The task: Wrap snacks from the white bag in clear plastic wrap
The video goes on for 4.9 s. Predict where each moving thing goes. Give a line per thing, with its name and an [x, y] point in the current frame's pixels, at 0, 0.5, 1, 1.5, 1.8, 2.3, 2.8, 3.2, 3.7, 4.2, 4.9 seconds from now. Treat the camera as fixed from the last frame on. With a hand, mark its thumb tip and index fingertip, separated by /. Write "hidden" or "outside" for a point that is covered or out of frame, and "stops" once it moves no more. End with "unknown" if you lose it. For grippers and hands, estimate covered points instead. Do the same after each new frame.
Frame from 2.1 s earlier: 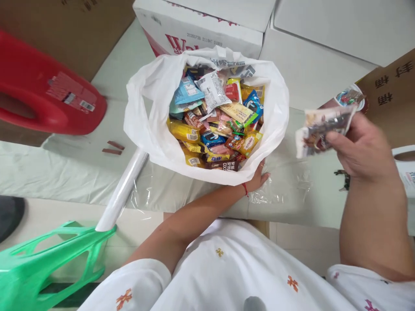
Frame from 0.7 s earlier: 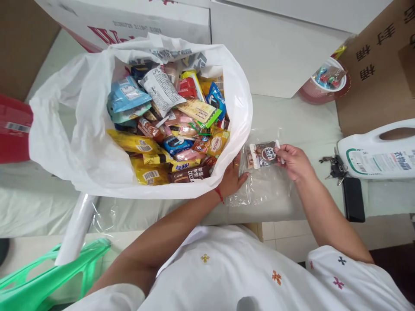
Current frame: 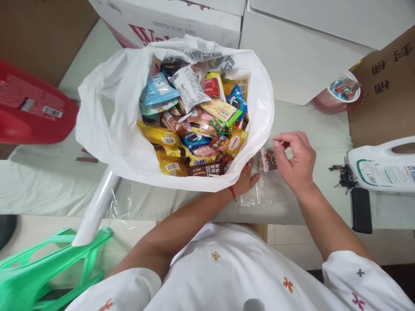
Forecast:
dark brown chocolate snack packet: [207, 170] [225, 148] [296, 154] [273, 155] [280, 156] [275, 160] [274, 158] [274, 158] [274, 158] [274, 158] [279, 155]
clear plastic wrap sheet: [263, 180] [263, 180] [263, 180] [263, 180] [263, 180] [263, 180] [263, 180] [273, 169] [271, 157] [266, 157] [278, 151]
left hand: [262, 173]/[253, 155] [254, 162]/[250, 154] [259, 174]/[253, 154] [259, 174]/[252, 154] [259, 174]/[252, 154] [258, 171]/[253, 150] [250, 196]/[261, 181] [240, 196]/[245, 196] [236, 159]/[236, 162] [266, 208]/[274, 207] [274, 165]/[281, 152]
right hand: [269, 147]/[262, 140] [234, 160]/[226, 147] [300, 159]/[294, 151] [276, 157]/[269, 152] [286, 152]/[274, 148] [277, 166]/[274, 155] [284, 205]/[282, 196] [296, 189]/[294, 191] [299, 149]/[297, 151] [288, 143]/[287, 146] [271, 132]/[269, 126]

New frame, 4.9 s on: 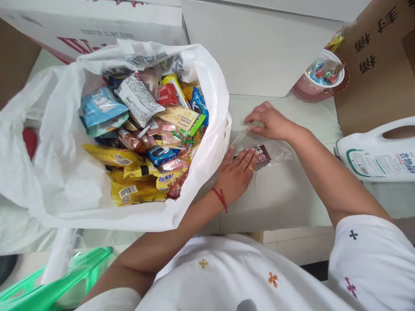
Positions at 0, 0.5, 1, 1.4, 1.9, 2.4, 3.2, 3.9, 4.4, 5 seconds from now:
dark brown chocolate snack packet: [257, 157] [257, 156] [255, 161] [251, 167] [251, 166] [249, 165] [248, 166] [247, 166] [248, 165] [246, 168]
clear plastic wrap sheet: [257, 153] [259, 153] [255, 161] [248, 168] stops
left hand: [253, 170]/[259, 155] [254, 165]/[254, 153] [247, 159]/[248, 158] [237, 155]/[241, 140] [225, 153]/[226, 156] [226, 156]/[226, 157] [233, 174]/[231, 169] [218, 166]/[223, 162] unknown
right hand: [249, 132]/[247, 126] [245, 143]/[245, 142] [256, 156]/[248, 158] [266, 173]/[253, 167] [265, 169]/[253, 164] [264, 167]/[252, 163] [263, 167]/[250, 163] [263, 167]/[250, 163] [262, 167]/[250, 164] [261, 169]/[246, 171]

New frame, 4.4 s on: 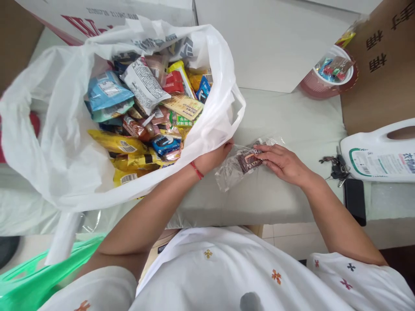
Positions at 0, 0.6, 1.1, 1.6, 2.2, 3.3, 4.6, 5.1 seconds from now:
dark brown chocolate snack packet: [250, 159] [248, 162] [247, 161] [248, 161] [245, 164] [245, 166] [242, 169] [243, 169]
clear plastic wrap sheet: [246, 162] [248, 162] [243, 167] [244, 168] [241, 170] [240, 172] [242, 173] [239, 177]
right hand: [265, 161]/[253, 158] [263, 163]/[249, 164] [262, 163]/[248, 161] [262, 162]/[249, 161] [259, 165]/[246, 164] [258, 167]/[246, 166] [255, 172]/[242, 175] [256, 170]/[242, 172]

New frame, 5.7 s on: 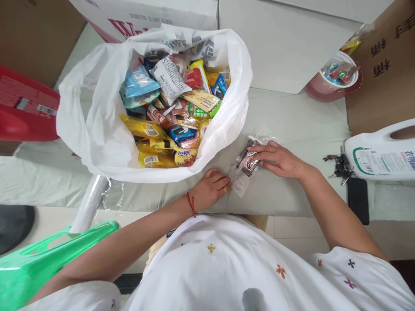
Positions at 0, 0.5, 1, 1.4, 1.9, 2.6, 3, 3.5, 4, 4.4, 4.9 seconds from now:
dark brown chocolate snack packet: [250, 157] [250, 157] [255, 156] [253, 155] [255, 155] [257, 156] [253, 150] [254, 151] [258, 149] [258, 148] [251, 154]
clear plastic wrap sheet: [248, 162] [248, 162] [255, 156] [253, 157] [257, 153] [257, 153] [254, 149] [255, 149] [259, 145] [258, 145] [251, 154]
left hand: [227, 187]/[232, 187] [231, 188]/[234, 184] [252, 160]/[255, 164] [255, 153]/[257, 137] [258, 153]/[263, 150] [259, 151]/[264, 150] [252, 143]/[252, 137] [247, 151]/[243, 151] [258, 159]/[264, 148] [258, 159]/[265, 148] [258, 161]/[254, 145]
right hand: [261, 163]/[250, 162] [261, 163]/[250, 161] [261, 162]/[251, 162] [264, 159]/[256, 137] [252, 173]/[264, 158] [263, 161]/[264, 170] [255, 166]/[251, 152] [248, 166]/[256, 146] [266, 122]/[271, 117] [257, 127]/[258, 128] [253, 148]/[246, 143]

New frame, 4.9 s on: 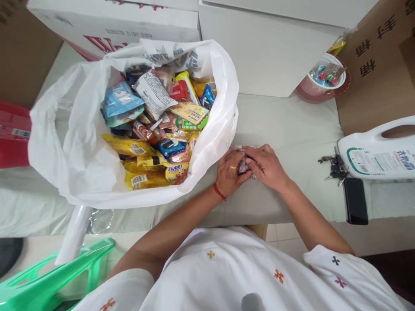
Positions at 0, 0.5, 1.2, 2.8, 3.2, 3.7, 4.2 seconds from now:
roll of plastic wrap: [74, 234] [74, 234] [74, 234] [74, 234] [90, 199] [95, 229] [161, 223]
left hand: [253, 170]/[248, 153] [253, 176]/[250, 150] [255, 184]/[262, 165] [14, 232]/[15, 222] [97, 203]/[92, 203] [106, 269]/[91, 273] [152, 247]/[167, 215]
right hand: [247, 158]/[239, 152] [271, 162]/[265, 143] [258, 164]/[258, 147] [273, 180]/[272, 176] [255, 181]/[254, 176] outside/[69, 254] [171, 202]/[183, 195]

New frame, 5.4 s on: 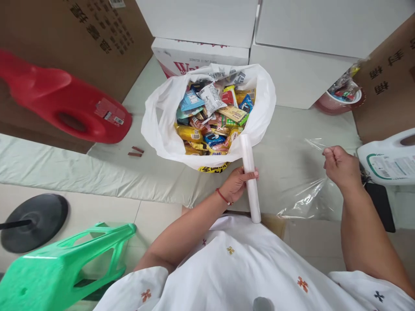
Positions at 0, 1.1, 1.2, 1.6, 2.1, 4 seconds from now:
roll of plastic wrap: [250, 179] [257, 182] [257, 182] [254, 191] [233, 214] [144, 190]
clear plastic wrap sheet: [300, 180] [305, 182] [306, 182] [307, 186] [304, 191] [307, 164]
left hand: [263, 175]/[257, 171] [260, 158]/[254, 166] [259, 158]/[253, 165] [256, 165]/[251, 170] [231, 183]/[227, 192] [278, 129]/[278, 132]

